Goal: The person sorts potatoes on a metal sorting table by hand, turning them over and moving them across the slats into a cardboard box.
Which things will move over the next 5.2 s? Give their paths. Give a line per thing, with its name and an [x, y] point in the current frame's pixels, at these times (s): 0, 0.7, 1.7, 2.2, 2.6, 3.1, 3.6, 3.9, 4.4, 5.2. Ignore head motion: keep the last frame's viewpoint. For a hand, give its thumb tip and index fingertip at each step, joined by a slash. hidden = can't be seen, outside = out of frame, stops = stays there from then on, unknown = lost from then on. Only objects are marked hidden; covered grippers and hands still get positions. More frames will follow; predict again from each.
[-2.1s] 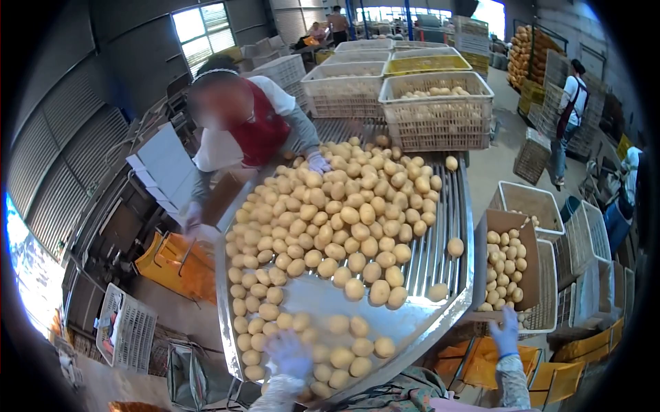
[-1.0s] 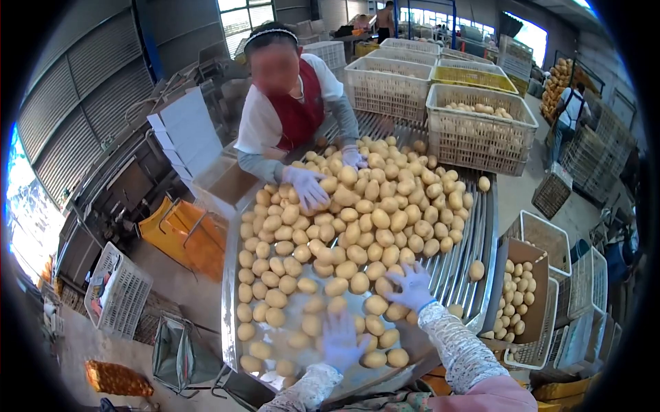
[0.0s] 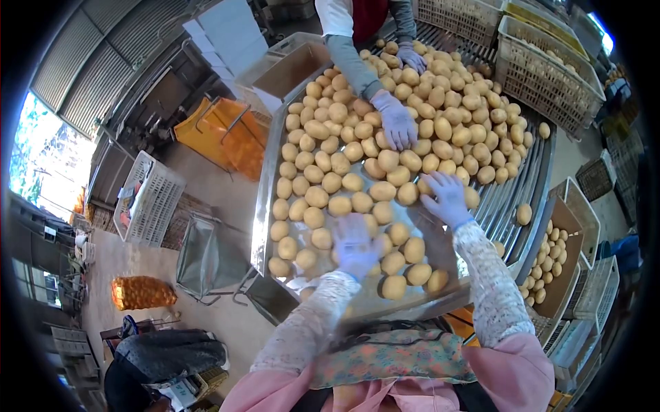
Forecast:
oval yellow potato: [497, 249] [497, 249] [497, 249] [468, 245] hidden hidden hidden hidden hidden hidden
oval yellow potato: hidden [473, 250] [473, 250] [473, 250] [426, 281] hidden hidden hidden hidden hidden
oval yellow potato: hidden [402, 279] [477, 284] hidden hidden hidden hidden hidden hidden hidden
oval yellow potato: hidden [465, 198] [465, 198] [465, 198] [465, 198] [465, 198] [465, 198] [465, 198] [462, 198] [489, 344]
left hand: [383, 242]/[361, 217] [377, 275]/[360, 248] [435, 304]/[442, 275] [392, 282]/[388, 253] [359, 247]/[338, 222] [336, 212]/[318, 194] [353, 297]/[350, 269] [321, 262]/[305, 239] [366, 232]/[350, 206] [394, 269]/[382, 242]
right hand: [425, 198]/[426, 177] [403, 283]/[398, 263] [480, 280]/[482, 266] [464, 239]/[481, 214] [407, 252]/[407, 234] [391, 192]/[397, 167] [419, 290]/[416, 258] [357, 307]/[346, 278] [456, 188]/[464, 168] [499, 296]/[507, 276]

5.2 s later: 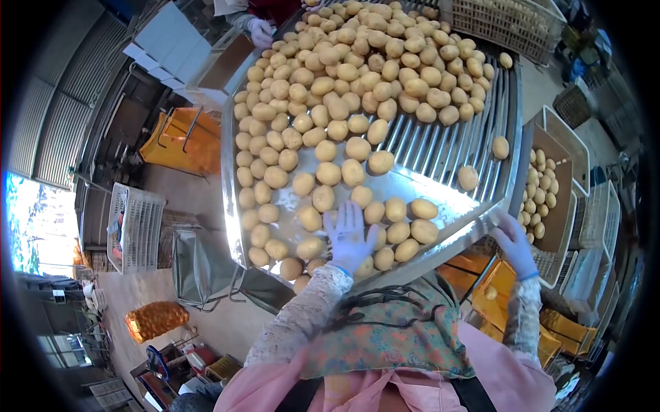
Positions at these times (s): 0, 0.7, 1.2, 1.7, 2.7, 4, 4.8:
left hand: [370, 231]/[351, 206] [337, 253]/[318, 227] [323, 175]/[302, 160] [368, 228]/[355, 197] [372, 237]/[365, 210] [367, 258]/[358, 233] [337, 217]/[317, 194]
right hand: [491, 239]/[494, 217] [398, 242]/[384, 222] [427, 87]/[433, 89] [400, 96]/[397, 83] [473, 205]/[475, 188] [464, 247]/[469, 224] [404, 187]/[402, 171]

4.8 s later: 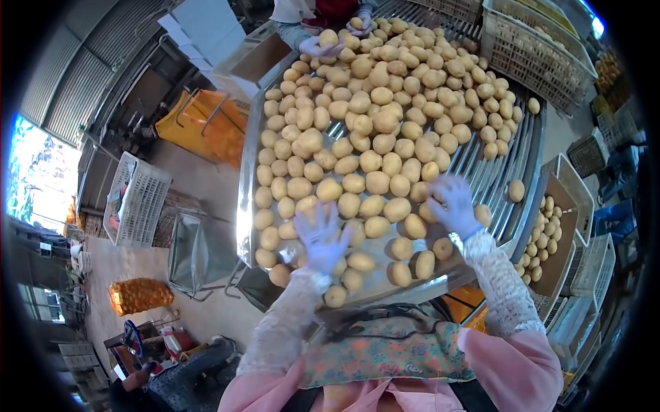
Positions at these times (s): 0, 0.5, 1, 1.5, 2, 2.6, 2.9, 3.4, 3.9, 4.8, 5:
oval yellow potato: hidden hidden hidden hidden hidden [458, 237] [560, 242] hidden hidden hidden hidden
oval yellow potato: hidden hidden hidden [430, 179] [434, 170] [459, 206] stops
left hand: [353, 232]/[339, 206] [332, 288]/[328, 265] [330, 288]/[323, 262] [367, 271]/[350, 240] [370, 271]/[358, 240] [358, 282]/[353, 254] [322, 273]/[314, 251] [314, 299]/[301, 275] [348, 277]/[343, 251] [353, 260]/[344, 241] [352, 260]/[344, 241]
right hand: [424, 215]/[426, 199] [392, 267]/[385, 240] [396, 177]/[393, 166] [408, 211]/[395, 194] [392, 179]/[398, 170] [469, 229]/[464, 220] [546, 236]/[560, 230] [387, 288]/[370, 260] [401, 284]/[390, 268] [425, 261]/[430, 237] [425, 261]/[430, 238]

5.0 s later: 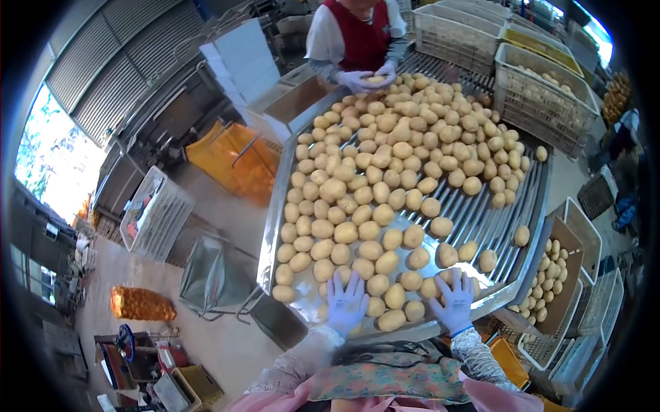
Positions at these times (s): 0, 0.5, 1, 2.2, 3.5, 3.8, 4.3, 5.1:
oval yellow potato: hidden hidden hidden hidden hidden [398, 280] [409, 275] [498, 366]
left hand: [366, 297]/[360, 279] [367, 296]/[360, 280] [367, 296]/[360, 280] [355, 279]/[337, 256] [322, 305]/[310, 285] [355, 298]/[352, 280] [354, 213]/[351, 196] [340, 305]/[337, 280]
right hand: [433, 301]/[439, 279] [434, 301]/[439, 278] [432, 301]/[439, 278] [417, 160]/[411, 143] [355, 332]/[340, 319] [387, 323]/[375, 313] [398, 307]/[393, 296] [496, 355]/[498, 342]

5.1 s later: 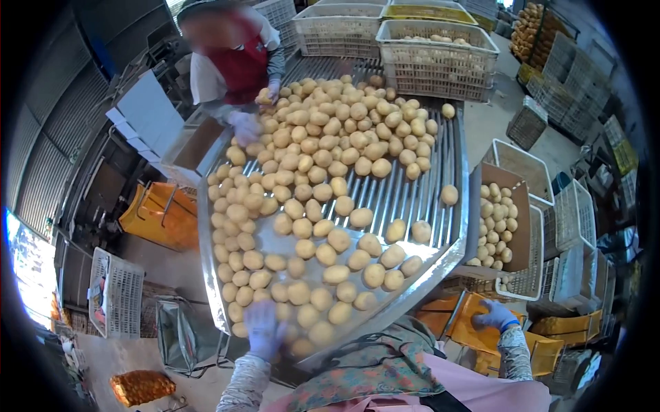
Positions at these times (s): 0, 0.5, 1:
left hand: [294, 323]/[281, 301] [301, 345]/[283, 326] [278, 317]/[256, 298]
right hand: [472, 312]/[469, 299] [356, 318]/[334, 297] [358, 299]/[350, 297]

